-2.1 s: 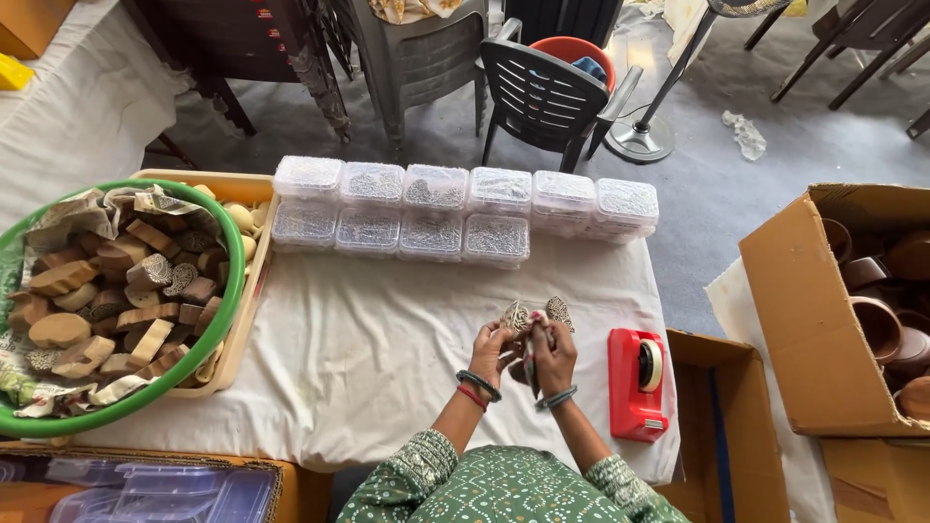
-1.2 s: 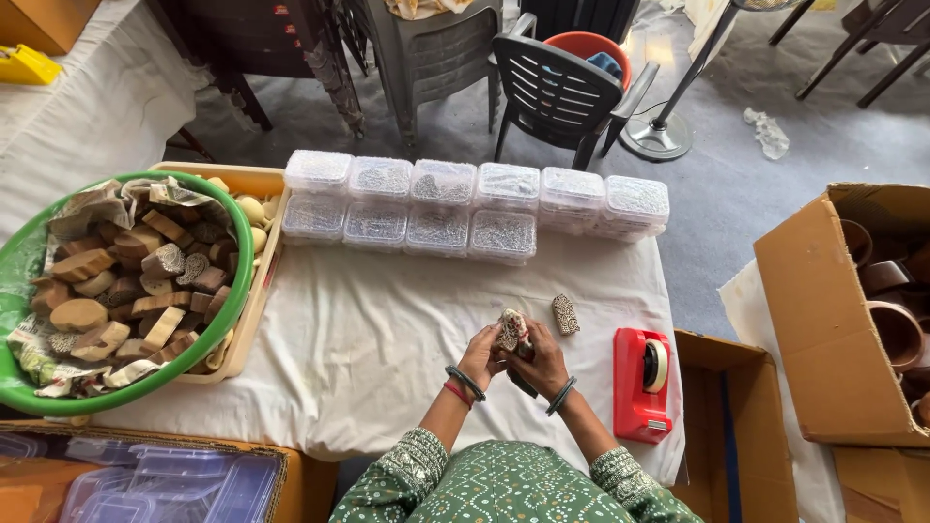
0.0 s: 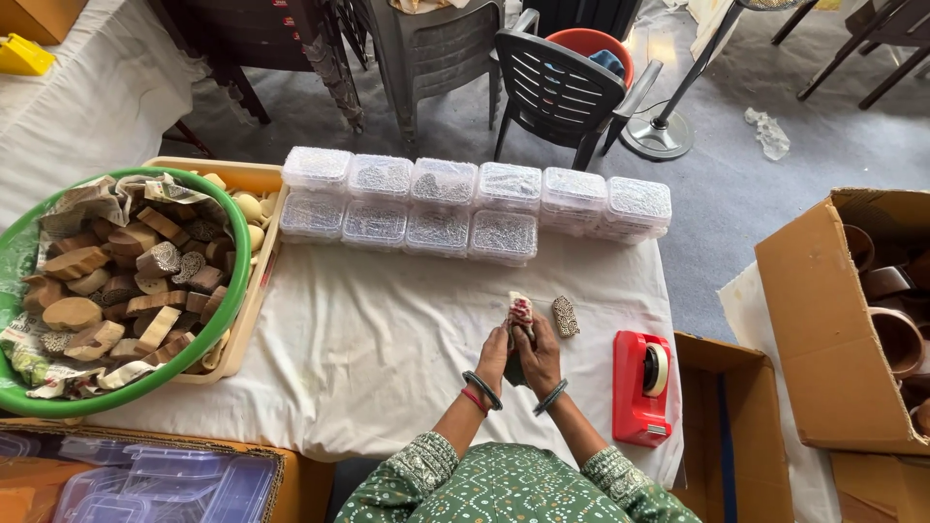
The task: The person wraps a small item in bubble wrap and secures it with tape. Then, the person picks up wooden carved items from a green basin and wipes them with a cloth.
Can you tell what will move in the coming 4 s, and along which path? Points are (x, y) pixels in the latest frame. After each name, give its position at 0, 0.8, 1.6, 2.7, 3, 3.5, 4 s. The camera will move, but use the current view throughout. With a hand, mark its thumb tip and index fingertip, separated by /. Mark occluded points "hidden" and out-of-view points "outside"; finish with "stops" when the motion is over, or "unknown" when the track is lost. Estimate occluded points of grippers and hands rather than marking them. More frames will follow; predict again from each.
carved wooden printing block: (510, 325) (503, 342) (490, 323) (490, 320) (501, 330) (501, 338) (500, 328)
red, green and white patterned cloth: (520, 325) (533, 359) (537, 358) (513, 381) (548, 349) (514, 327) (541, 342)
left hand: (501, 322)/(516, 324) (495, 322)/(503, 328) (493, 314)/(489, 309) (468, 302)/(489, 306) (516, 339)/(500, 322) stops
right hand: (519, 328)/(522, 312) (536, 341)/(538, 339) (541, 346)/(547, 346) (511, 366)/(511, 361) (548, 324)/(549, 318) (521, 339)/(519, 329) (543, 334)/(541, 327)

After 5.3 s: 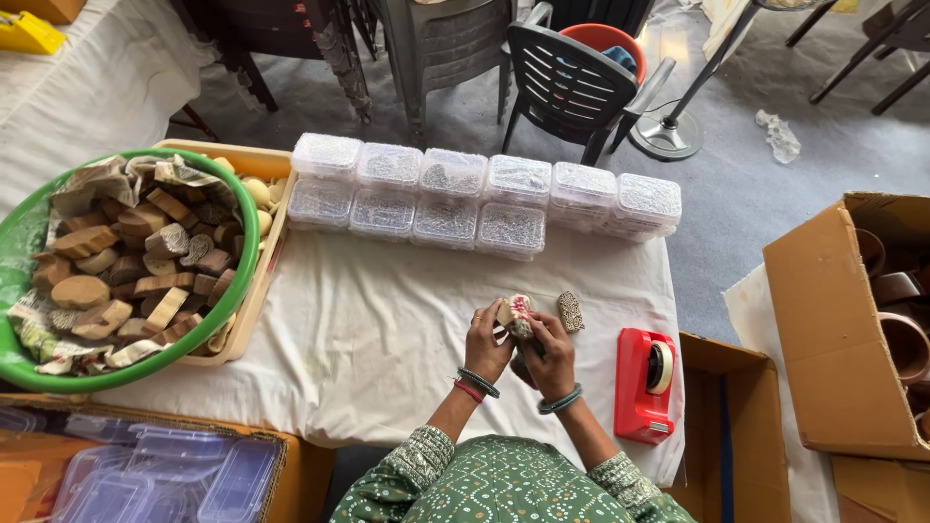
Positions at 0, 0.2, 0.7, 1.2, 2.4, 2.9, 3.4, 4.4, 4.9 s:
carved wooden printing block: (504, 314) (506, 312) (503, 317) hidden (519, 325) (506, 323) (503, 322) (510, 319) (513, 318)
red, green and white patterned cloth: (522, 328) (542, 346) (526, 331) (518, 323) (541, 352) (523, 331) (516, 328) (519, 328) (526, 353)
left hand: (517, 330)/(503, 297) (514, 328)/(498, 295) (508, 332)/(501, 298) (516, 339)/(511, 322) (522, 322)/(536, 311) (498, 304)/(523, 312) (492, 306)/(508, 328) (507, 314)/(518, 328) (505, 321)/(498, 312)
right hand: (525, 336)/(526, 316) (543, 332)/(545, 316) (535, 352)/(530, 334) (526, 349)/(515, 333) (556, 327)/(544, 317) (535, 323)/(533, 311) (516, 330)/(516, 322) (512, 340)/(521, 306) (525, 328)/(531, 324)

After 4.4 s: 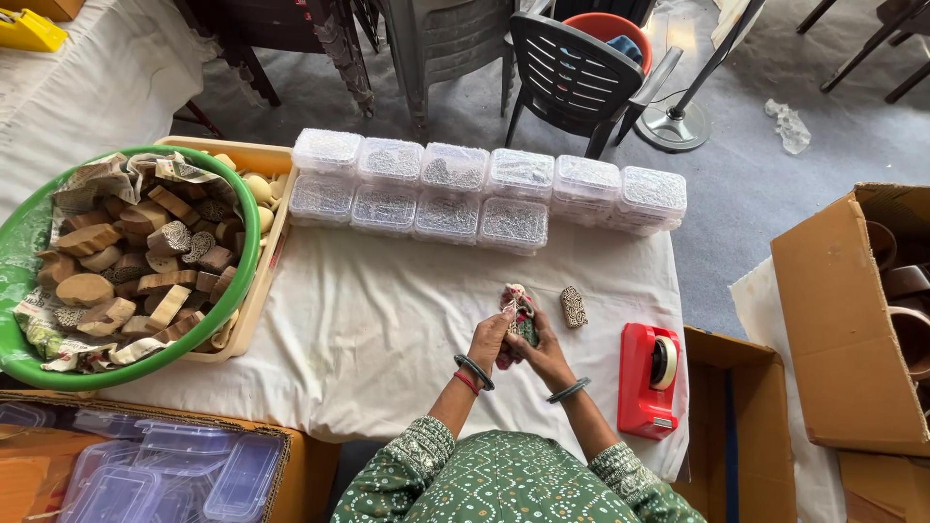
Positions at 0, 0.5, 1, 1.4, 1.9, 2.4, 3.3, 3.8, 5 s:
carved wooden printing block: (510, 313) (514, 312) (516, 313) (502, 307) (509, 309) (506, 312) (493, 304) (519, 329) (511, 327)
red, green and white patterned cloth: (519, 323) (527, 347) (529, 342) (517, 364) (532, 357) (527, 316) (522, 350) (530, 363) (537, 357)
left hand: (507, 309)/(519, 322) (505, 315)/(498, 306) (511, 316)/(503, 300) (510, 319)/(497, 295) (520, 322)/(502, 297) (516, 330)/(506, 296) (495, 311)/(485, 297) (509, 336)/(516, 308) (507, 328)/(497, 304)
right hand: (512, 335)/(521, 300) (525, 323)/(531, 318) (527, 321)/(537, 314) (513, 341)/(517, 334) (535, 327)/(536, 325) (527, 330)/(525, 313) (529, 347)/(520, 332) (540, 317)/(529, 312) (542, 328)/(536, 317)

